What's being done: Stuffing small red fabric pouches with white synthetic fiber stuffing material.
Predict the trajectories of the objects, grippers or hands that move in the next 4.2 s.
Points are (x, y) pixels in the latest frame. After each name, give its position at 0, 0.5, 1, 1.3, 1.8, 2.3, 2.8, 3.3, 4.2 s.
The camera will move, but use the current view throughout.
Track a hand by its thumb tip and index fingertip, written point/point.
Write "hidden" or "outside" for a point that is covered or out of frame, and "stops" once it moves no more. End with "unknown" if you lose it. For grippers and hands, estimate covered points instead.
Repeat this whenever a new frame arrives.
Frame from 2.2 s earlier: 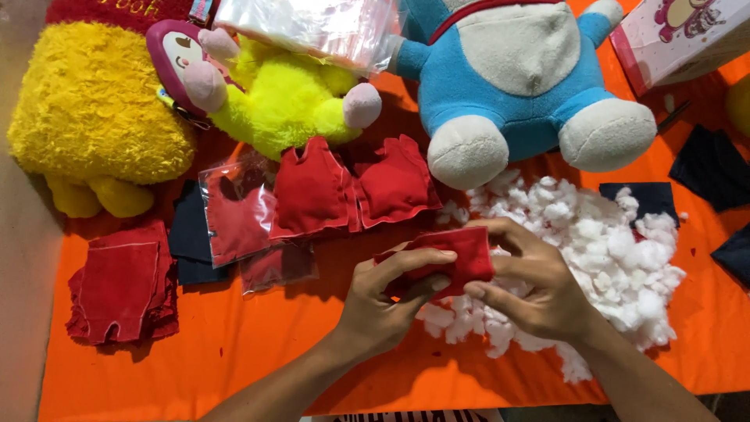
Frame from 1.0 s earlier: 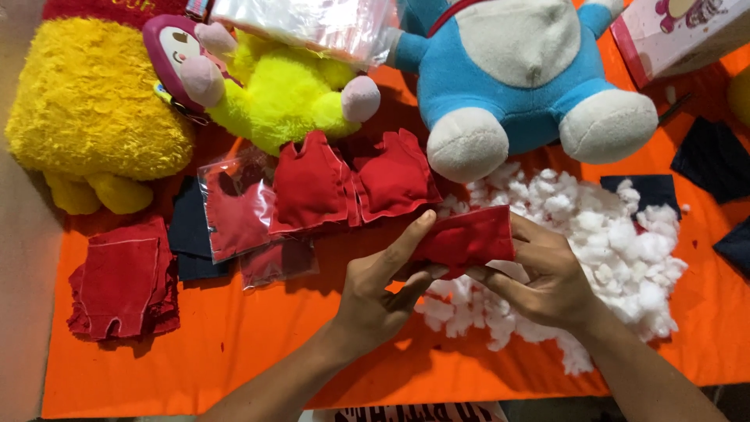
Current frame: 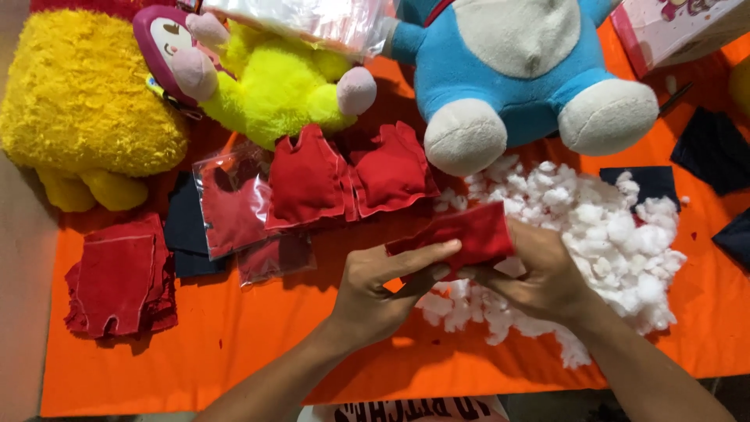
red fabric pouch: (457, 241) (451, 248) (453, 249) (451, 244) (449, 246) (435, 232) (430, 237) (431, 240) (423, 239)
left hand: (438, 269)/(451, 245) (448, 273)/(453, 243) (453, 273)/(452, 238) (450, 269)/(447, 230) (447, 268)/(445, 231) (423, 249)/(424, 215) (433, 254)/(423, 217) (432, 257)/(427, 221) (424, 252)/(418, 211)
right hand: (457, 266)/(457, 252) (464, 283)/(459, 257) (480, 293)/(466, 275) (482, 283)/(462, 245) (491, 273)/(472, 256) (469, 260)/(457, 232) (471, 237)/(468, 222) (471, 239)/(466, 219) (467, 234)/(451, 239)

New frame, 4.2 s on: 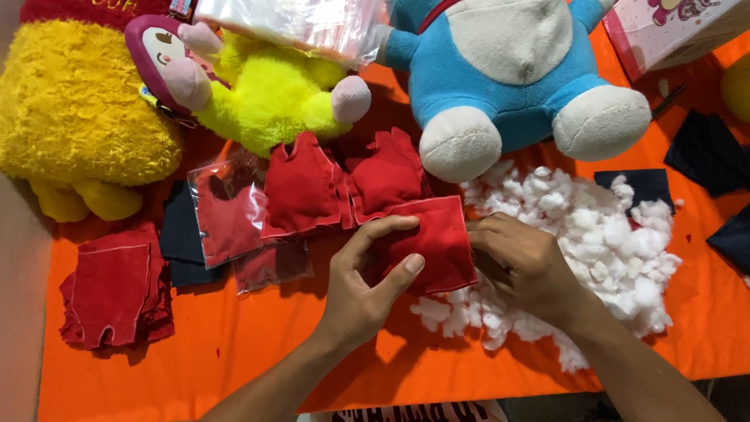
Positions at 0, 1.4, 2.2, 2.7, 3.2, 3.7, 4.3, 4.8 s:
left hand: (421, 259)/(414, 217) (414, 254)/(412, 216) (413, 253)/(413, 217) (408, 253)/(410, 217) (406, 252)/(411, 216) (405, 253)/(410, 217) (404, 252)/(409, 216) (435, 272)/(412, 219)
right hand: (464, 239)/(448, 245) (483, 232)/(471, 229) (477, 245)/(464, 243) (463, 248)/(456, 238) (472, 238)/(449, 245) (470, 246)/(461, 254) (477, 233)/(467, 225) (476, 230)/(475, 226)

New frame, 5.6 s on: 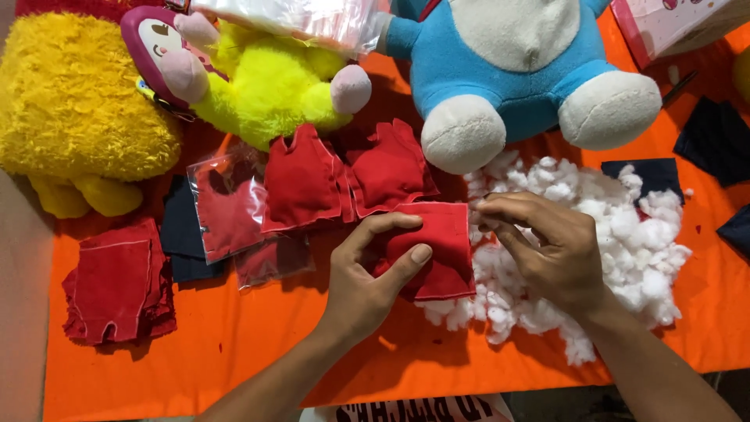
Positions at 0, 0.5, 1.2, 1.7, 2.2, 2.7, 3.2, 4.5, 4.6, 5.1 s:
right hand: (487, 213)/(478, 206) (484, 217)/(474, 213) (489, 222)/(472, 213) (511, 216)/(485, 222) (492, 209)/(480, 204) (488, 212)/(477, 199) (495, 207)/(490, 204) (523, 204)/(503, 199) (506, 205)/(489, 197) (481, 247)/(481, 233)

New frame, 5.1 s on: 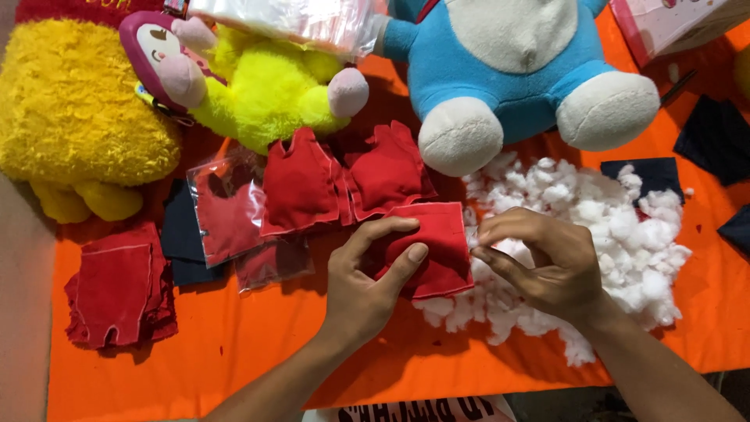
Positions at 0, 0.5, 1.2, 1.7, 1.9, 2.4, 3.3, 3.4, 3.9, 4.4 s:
red fabric pouch: (420, 250) (433, 254) (429, 253) (428, 252) (434, 259) (403, 239) (422, 248) stops
left hand: (422, 248)/(412, 220) (445, 270)/(435, 232) (441, 268)/(431, 235) (437, 267)/(430, 236) (442, 275)/(444, 246) (399, 244)/(392, 221) (419, 252)/(417, 224) (419, 252)/(417, 223) (424, 257)/(421, 229) (428, 264)/(428, 240)
right hand: (479, 250)/(479, 236) (472, 278)/(446, 263) (466, 281)/(451, 261) (465, 288)/(451, 279) (458, 296)/(449, 286) (514, 214)/(522, 197) (476, 267)/(480, 244) (473, 271)/(472, 237) (477, 255)/(483, 236) (477, 255)/(471, 241)

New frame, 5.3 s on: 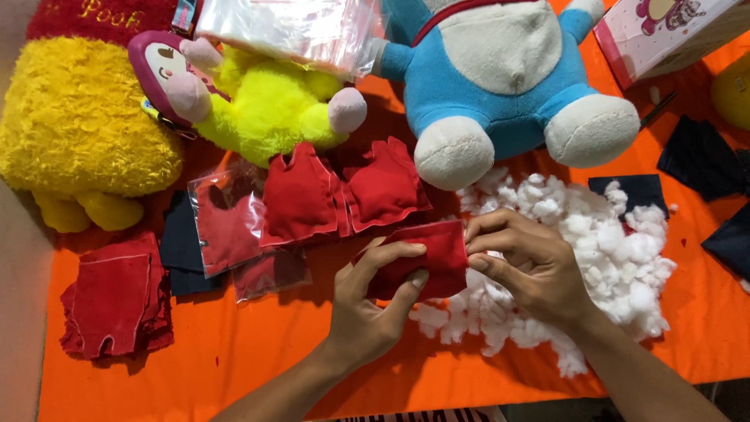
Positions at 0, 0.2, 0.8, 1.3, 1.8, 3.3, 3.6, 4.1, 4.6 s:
left hand: (420, 272)/(419, 250) (416, 271)/(413, 247) (426, 276)/(420, 252) (434, 282)/(435, 253) (406, 264)/(411, 249) (419, 264)/(427, 249) (428, 271)/(413, 239) (429, 269)/(416, 241) (429, 271)/(418, 245)
right hand: (472, 262)/(463, 252) (474, 269)/(459, 256) (468, 286)/(451, 267) (462, 302)/(439, 270) (494, 261)/(474, 259) (472, 246)/(458, 239) (487, 235)/(491, 209) (469, 270)/(469, 249) (473, 276)/(467, 263)

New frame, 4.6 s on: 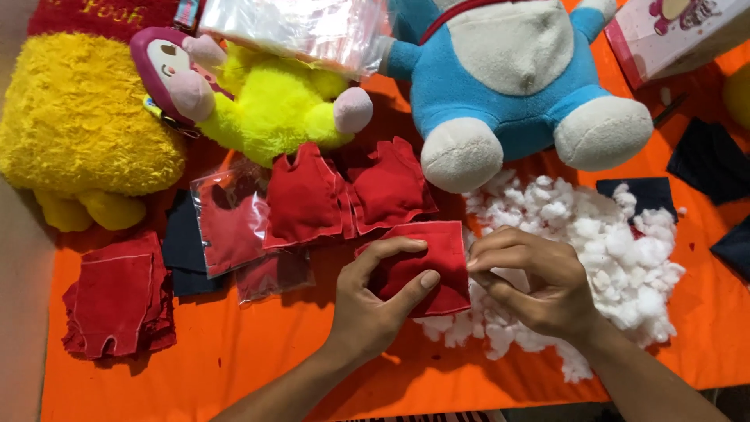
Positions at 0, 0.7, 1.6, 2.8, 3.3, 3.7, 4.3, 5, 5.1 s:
red fabric pouch: (418, 268) (426, 272) (446, 278) (451, 271) (447, 265) (445, 270) (446, 270) (430, 260) (429, 262)
left hand: (433, 275)/(422, 249) (444, 286)/(434, 257) (452, 296)/(457, 269) (446, 292)/(451, 262) (441, 284)/(448, 262) (443, 287)/(451, 264) (442, 288)/(455, 265) (435, 277)/(429, 244) (435, 277)/(432, 246)
right hand: (478, 280)/(472, 268) (458, 304)/(440, 284) (466, 301)/(458, 301) (466, 305)/(457, 298) (463, 303)/(455, 278) (464, 300)/(453, 275) (466, 296)/(453, 275) (462, 274)/(452, 248) (467, 267)/(455, 246)

